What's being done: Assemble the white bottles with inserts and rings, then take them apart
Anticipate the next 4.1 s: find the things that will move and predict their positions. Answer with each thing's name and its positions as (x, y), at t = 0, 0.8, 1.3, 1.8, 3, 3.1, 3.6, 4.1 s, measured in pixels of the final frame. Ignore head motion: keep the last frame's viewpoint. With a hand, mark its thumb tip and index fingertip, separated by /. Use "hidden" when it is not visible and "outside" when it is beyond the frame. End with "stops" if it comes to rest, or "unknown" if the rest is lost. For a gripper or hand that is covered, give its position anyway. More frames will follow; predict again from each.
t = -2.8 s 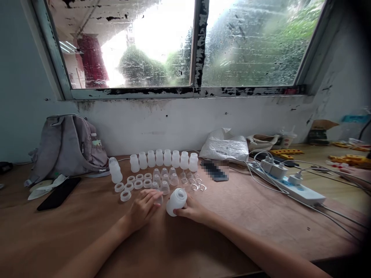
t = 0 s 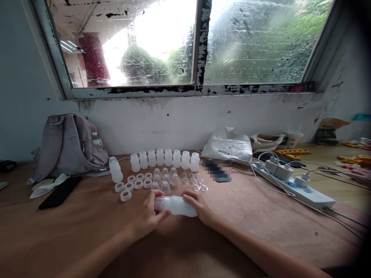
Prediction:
white baby bottle: (180, 205) (143, 165) (129, 165) (125, 167) stops
clear bottle cap: (159, 203) (138, 152) (126, 156) (123, 158) stops
white screw ring: (139, 184) (139, 184) (139, 184) (139, 184) (139, 185) (142, 186) (166, 209) (167, 214)
clear silicone nipple insert: (196, 186) (196, 186) (196, 186) (196, 186) (194, 185) (185, 187) (173, 207) (168, 212)
left hand: (169, 210)/(163, 197) (143, 150)/(140, 149) (131, 153)/(129, 151) (127, 155)/(125, 154) (143, 187)/(143, 186) (146, 189)/(146, 187) (169, 219)/(169, 206) (174, 227)/(173, 206)
right hand: (183, 196)/(183, 204) (182, 191)/(177, 189) (180, 193)/(176, 194) (179, 194)/(176, 195) (192, 184)/(193, 185) (186, 187)/(186, 188) (174, 216)/(170, 209) (178, 204)/(171, 202)

